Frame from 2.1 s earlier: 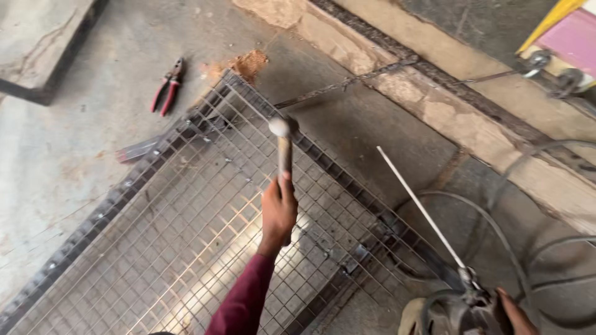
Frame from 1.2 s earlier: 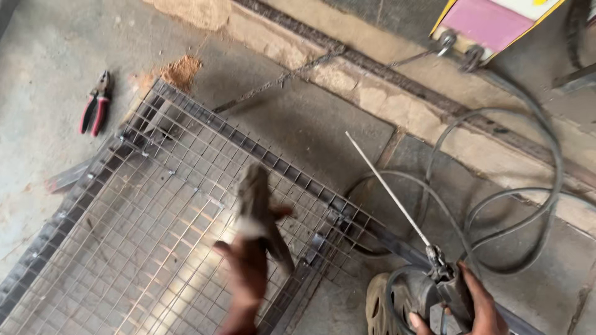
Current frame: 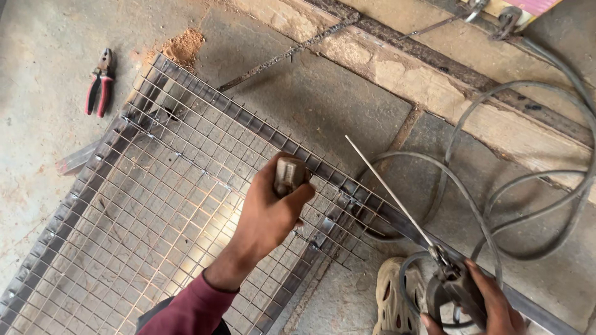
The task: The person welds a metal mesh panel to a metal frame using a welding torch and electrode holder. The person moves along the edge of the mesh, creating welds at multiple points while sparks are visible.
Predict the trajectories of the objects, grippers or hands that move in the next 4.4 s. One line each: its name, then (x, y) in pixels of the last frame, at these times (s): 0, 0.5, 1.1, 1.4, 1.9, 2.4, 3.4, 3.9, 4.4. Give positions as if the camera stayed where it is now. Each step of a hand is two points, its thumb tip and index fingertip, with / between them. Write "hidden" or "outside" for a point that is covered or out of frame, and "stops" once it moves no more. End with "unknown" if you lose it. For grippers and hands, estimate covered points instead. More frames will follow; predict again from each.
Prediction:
hammer with wooden handle: (291, 179) (287, 182) (297, 189) (293, 187) (296, 190) (293, 190) stops
electrode holder with welding rod: (456, 288) (458, 289) (447, 288) (451, 284) (459, 278) (475, 269) (478, 259) (469, 268) (460, 265)
left hand: (309, 193)/(306, 183) (309, 197)/(305, 190) (312, 210)/(310, 200) (312, 206)/(311, 196) (310, 212)/(309, 200) (310, 211)/(314, 197) (308, 213)/(307, 199) (309, 209)/(311, 199) (312, 211)/(312, 202)
right hand: (427, 313)/(474, 264) (426, 315)/(475, 268) (428, 316)/(455, 258) (433, 314)/(454, 253) (449, 305)/(463, 249) (464, 292)/(475, 239) (484, 251)/(471, 239) (463, 290)/(471, 239) (454, 289)/(460, 236)

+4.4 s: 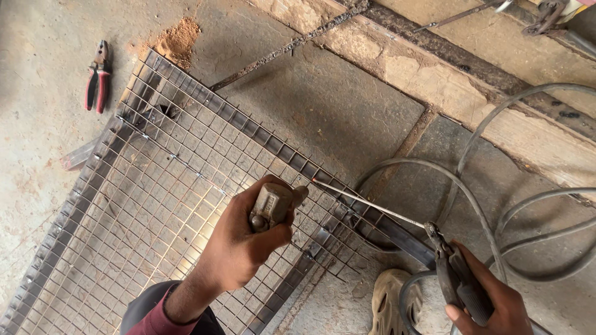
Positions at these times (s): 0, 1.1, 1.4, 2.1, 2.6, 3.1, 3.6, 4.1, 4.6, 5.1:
electrode holder with welding rod: (459, 278) (464, 280) (459, 275) (458, 275) (462, 278) (459, 273) (451, 279) (481, 260) (460, 270) (461, 269)
left hand: (290, 227)/(294, 215) (293, 231)/(297, 214) (294, 226)/(299, 210) (293, 226)/(300, 204) (293, 231)/(296, 213) (291, 229)/(296, 207) (292, 230)/(296, 211) (288, 230)/(284, 210) (291, 229)/(297, 203) (292, 230)/(293, 209)
right hand: (449, 303)/(462, 246) (453, 301)/(467, 247) (449, 300)/(462, 245) (454, 298)/(464, 249) (454, 303)/(467, 248) (455, 295)/(463, 247) (436, 311)/(450, 254) (484, 248)/(468, 231) (450, 298)/(463, 240) (454, 297)/(461, 238)

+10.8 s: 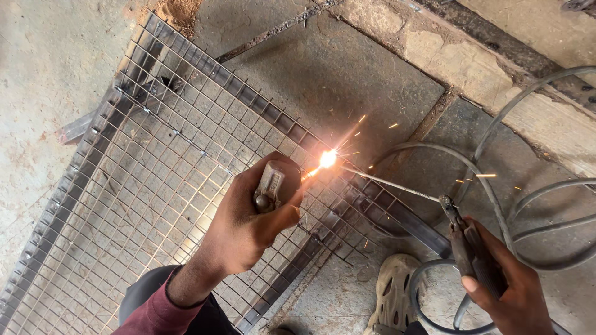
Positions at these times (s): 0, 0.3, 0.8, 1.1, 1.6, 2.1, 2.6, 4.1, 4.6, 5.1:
hammer with wooden handle: (277, 185) (275, 186) (275, 187) (275, 185) (276, 188) (276, 190) (274, 188) (221, 137) (227, 140) (245, 141)
electrode holder with welding rod: (472, 253) (479, 253) (479, 255) (483, 254) (474, 256) (468, 256) (481, 257) (473, 250) (423, 235) (414, 227)
left hand: (301, 211)/(306, 183) (297, 215)/(299, 192) (297, 213)/(299, 198) (296, 211)/(298, 193) (295, 217)/(297, 197) (296, 216)/(299, 196) (294, 215)/(294, 196) (236, 142)/(233, 130) (242, 157)/(242, 143) (263, 163)/(262, 150)
right hand: (467, 279)/(479, 227) (470, 277)/(482, 227) (467, 276)/(482, 227) (473, 279)/(489, 227) (460, 281)/(480, 226) (455, 282)/(474, 226) (465, 282)/(487, 226) (456, 268)/(488, 219) (413, 255)/(437, 206) (402, 248)/(420, 199)

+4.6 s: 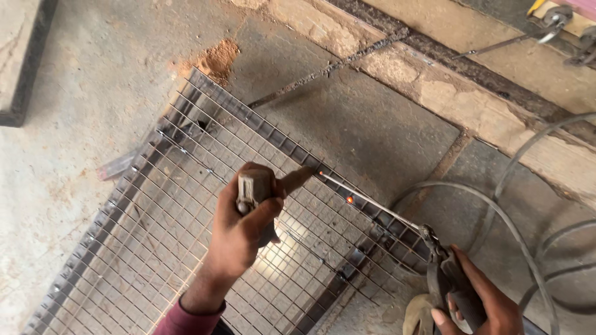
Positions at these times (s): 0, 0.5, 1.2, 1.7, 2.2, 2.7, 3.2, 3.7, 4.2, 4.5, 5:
hammer with wooden handle: (264, 191) (280, 192) (272, 187) (243, 184) (260, 214) (226, 190) (250, 205) (269, 215) (267, 210) (275, 221) (279, 211)
electrode holder with welding rod: (450, 284) (439, 275) (444, 268) (462, 215) (456, 180) (471, 233) (475, 241) (468, 249) (439, 273) (434, 284) (424, 291)
left hand: (277, 206)/(276, 193) (296, 212)/(294, 201) (282, 205)/(282, 188) (250, 191)/(252, 184) (269, 185)/(259, 175) (236, 189)/(224, 187) (251, 223)/(243, 208) (270, 230)/(265, 209) (254, 218)/(263, 214) (276, 254)/(272, 248) (271, 242)/(267, 241)
right hand: (440, 305)/(462, 254) (428, 297)/(444, 245) (438, 288)/(446, 239) (484, 207)/(493, 189) (451, 175)/(460, 157) (456, 228)/(468, 208) (460, 232)/(477, 211) (452, 240)/(468, 217) (425, 277)/(431, 246) (424, 289)/(424, 258) (418, 291)/(412, 260)

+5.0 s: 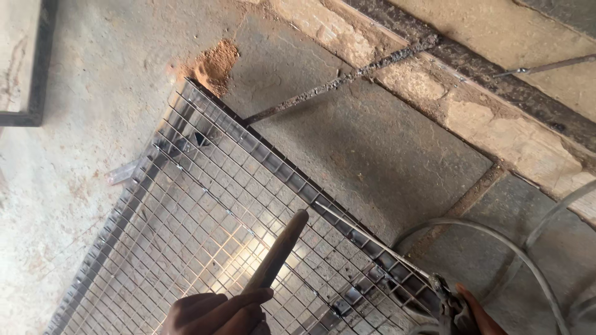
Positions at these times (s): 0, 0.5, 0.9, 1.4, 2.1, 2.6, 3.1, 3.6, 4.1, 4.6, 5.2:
electrode holder with welding rod: (454, 312) (445, 311) (454, 304) (441, 310) (442, 316) (434, 311) (437, 312) (441, 311) (439, 309) (441, 311) (444, 312)
left hand: (259, 312)/(255, 308) (249, 312)/(247, 307) (246, 317)/(244, 315) (246, 305)/(251, 292) (253, 314)/(245, 312) (239, 309)/(244, 297) (245, 313)/(246, 302) (247, 316)/(239, 312) (248, 313)/(246, 306) (250, 313)/(242, 311) (248, 307)/(238, 311)
right hand: (447, 315)/(442, 273) (440, 317)/(438, 274) (441, 320)/(452, 271) (443, 322)/(450, 274) (441, 322)/(442, 275) (444, 322)/(442, 275) (444, 323)/(441, 276) (448, 324)/(445, 279) (447, 322)/(447, 273) (445, 324)/(446, 274) (451, 323)/(454, 277)

